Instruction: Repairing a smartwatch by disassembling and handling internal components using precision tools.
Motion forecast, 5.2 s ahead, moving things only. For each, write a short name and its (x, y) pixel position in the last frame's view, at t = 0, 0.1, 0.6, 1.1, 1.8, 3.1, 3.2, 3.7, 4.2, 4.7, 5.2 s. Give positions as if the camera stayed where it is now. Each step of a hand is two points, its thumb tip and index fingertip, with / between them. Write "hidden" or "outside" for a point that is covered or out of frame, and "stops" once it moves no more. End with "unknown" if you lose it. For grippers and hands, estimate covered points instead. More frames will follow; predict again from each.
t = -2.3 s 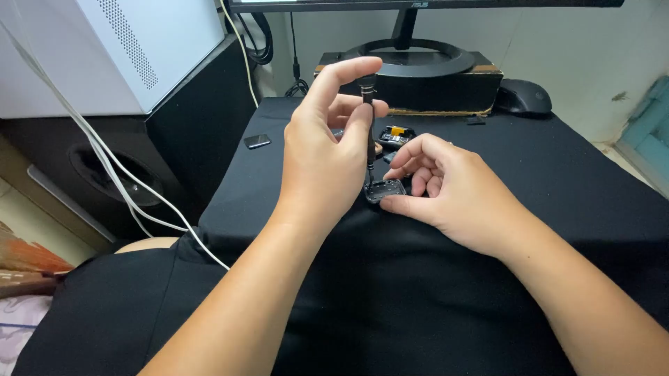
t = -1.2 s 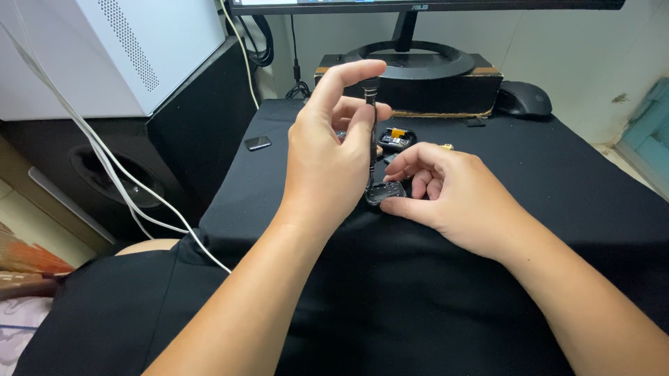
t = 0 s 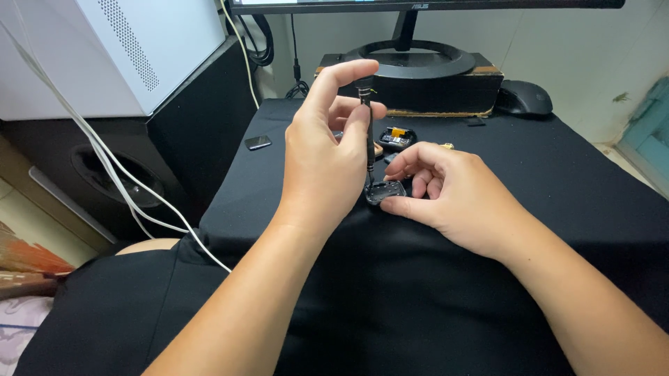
black precision screwdriver: (369, 133) (371, 144) (372, 146) (370, 133) (372, 133) (363, 123) (357, 120) (280, 149) (291, 133) (358, 133) (359, 136)
left hand: (359, 113)/(376, 71) (373, 110)/(379, 75) (375, 117)/(379, 75) (359, 112)/(378, 71) (363, 112)/(380, 70) (368, 122)/(367, 66) (356, 107)/(342, 48) (274, 136)/(243, 97) (281, 118)/(242, 90) (351, 119)/(323, 88) (351, 122)/(324, 89)
right hand: (381, 208)/(388, 181) (382, 208)/(387, 182) (380, 207)/(387, 182) (381, 208)/(386, 182) (381, 207)/(388, 183) (383, 207)/(387, 183) (383, 208)/(387, 184) (381, 206)/(385, 185) (396, 182)/(387, 174) stops

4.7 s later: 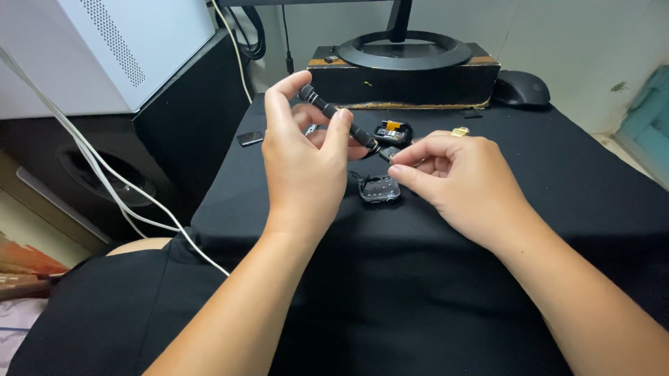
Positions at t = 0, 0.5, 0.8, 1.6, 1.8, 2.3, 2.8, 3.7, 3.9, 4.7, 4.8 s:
black precision screwdriver: (350, 126) (352, 130) (353, 130) (358, 126) (360, 126) (359, 115) (357, 113) (343, 129) (342, 130) (346, 129) (348, 129)
left hand: (343, 112)/(314, 80) (343, 116)/(315, 82) (344, 118)/(317, 81) (352, 114)/(326, 67) (355, 115)/(331, 65) (357, 108)/(343, 51) (359, 111)/(351, 52) (343, 118)/(331, 71) (340, 119)/(325, 72) (344, 115)/(335, 69) (347, 114)/(339, 71)
right hand: (393, 173)/(391, 170) (392, 177)/(395, 177) (391, 178)/(397, 179) (396, 176)/(396, 175) (396, 178)/(397, 175) (379, 197)/(384, 177) (384, 190)/(379, 181) (408, 180)/(373, 188) (408, 180)/(372, 184) (402, 181)/(371, 183) (402, 180)/(372, 183)

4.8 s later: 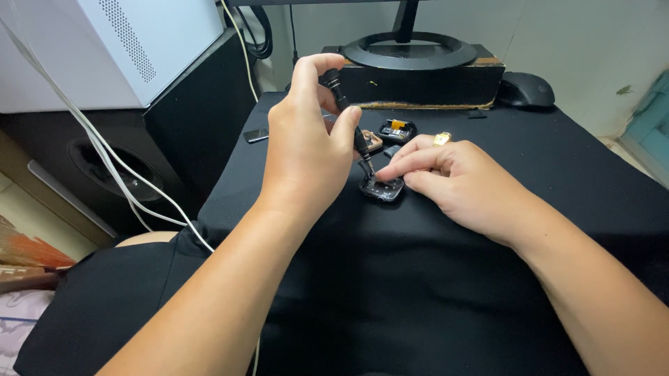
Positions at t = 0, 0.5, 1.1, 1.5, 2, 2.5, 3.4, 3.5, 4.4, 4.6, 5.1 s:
black precision screwdriver: (353, 125) (355, 125) (357, 128) (371, 126) (379, 130) stops
left hand: (353, 110)/(346, 68) (356, 109)/(346, 71) (357, 111)/(350, 71) (375, 114)/(379, 63) (386, 109)/(397, 62) (385, 102)/(395, 61) (378, 103)/(402, 59) (391, 103)/(402, 64) (381, 106)/(394, 61) stops
right hand: (406, 177)/(376, 180) (409, 179)/(378, 181) (406, 180)/(376, 184) (382, 204)/(377, 187) stops

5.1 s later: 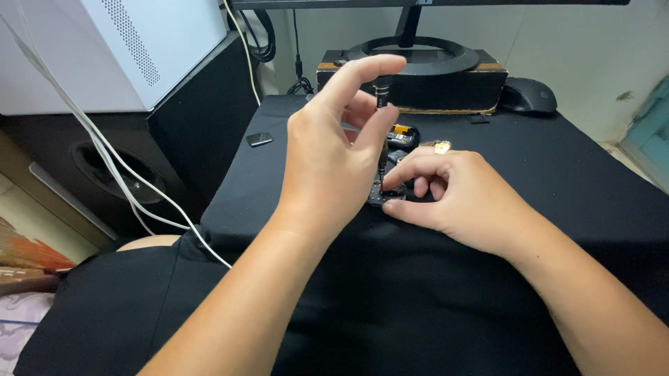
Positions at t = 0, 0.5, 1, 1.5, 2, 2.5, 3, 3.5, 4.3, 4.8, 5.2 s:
left hand: (390, 113)/(402, 67) (398, 114)/(407, 73) (390, 115)/(402, 70) (384, 111)/(409, 67) (391, 117)/(402, 73) (390, 114)/(406, 75) (383, 116)/(406, 68) (402, 122)/(411, 75) (393, 118)/(405, 75) stops

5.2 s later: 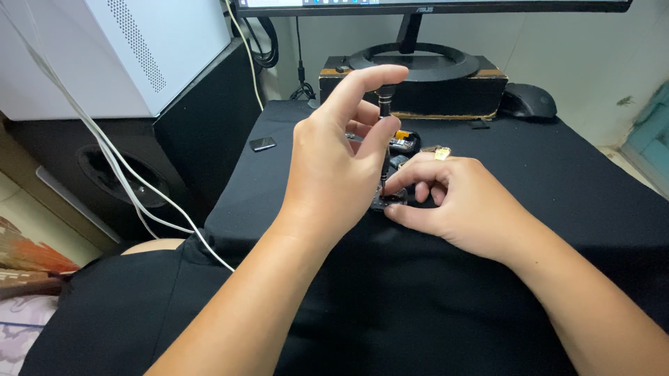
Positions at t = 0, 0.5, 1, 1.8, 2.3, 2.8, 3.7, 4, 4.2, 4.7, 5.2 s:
black precision screwdriver: (386, 143) (386, 143) (386, 143) hidden hidden hidden (317, 145) (317, 137) (311, 154) (313, 144) (313, 134)
left hand: (389, 124)/(404, 77) (395, 122)/(408, 80) (396, 125)/(408, 84) outside/(355, 21) unknown
right hand: (389, 216)/(380, 199) (388, 217)/(383, 201) (388, 216)/(381, 200) (384, 213)/(381, 204) (401, 208)/(381, 201) (382, 221)/(385, 196) (380, 218)/(372, 196) (382, 219)/(369, 191) (381, 218)/(372, 193) (382, 225)/(366, 154) (380, 228)/(375, 183)

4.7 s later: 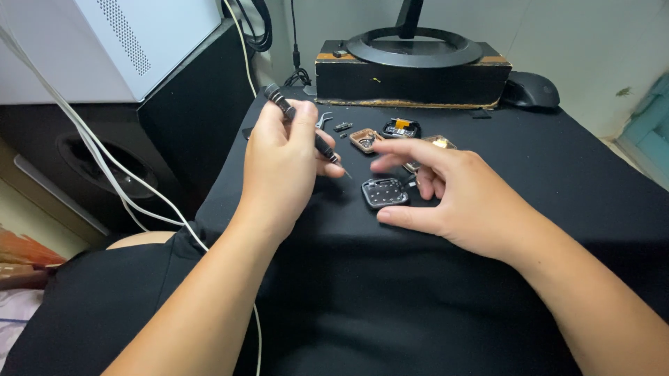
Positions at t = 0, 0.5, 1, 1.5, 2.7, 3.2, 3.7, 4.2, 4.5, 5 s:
black precision screwdriver: (311, 134) (312, 123) (338, 146) (365, 165) (340, 149) (320, 135) (318, 136) (345, 150) (353, 153) (366, 154)
dark smartwatch back case: (385, 192) (387, 193) (387, 193) (384, 184) hidden (377, 164) (377, 164) (377, 164) hidden hidden
watch display with orange ribbon cable: (401, 126) (401, 126) (401, 126) (401, 126) (401, 126) (401, 126) (414, 115) (414, 153) (406, 172) (418, 161)
watch glass cover: hidden hidden hidden hidden (397, 157) (378, 174) (361, 190) (361, 190) (361, 190) hidden
left hand: (308, 103)/(315, 119) (323, 102)/(332, 140) (373, 142)/(359, 159) (400, 206)/(392, 185) (381, 147)/(367, 175) (325, 161)/(323, 167) (327, 147)/(331, 156) (378, 138)/(368, 172) (401, 153)/(383, 180) (407, 151)/(395, 180)
right hand: (383, 220)/(367, 145) (380, 223)/(376, 176) (439, 129)/(430, 138) (439, 118)/(385, 120) (398, 134)/(405, 145) (426, 127)/(384, 125) (425, 109)/(407, 110) (411, 151)/(403, 143) (409, 172)/(406, 162) (401, 180)/(398, 153)

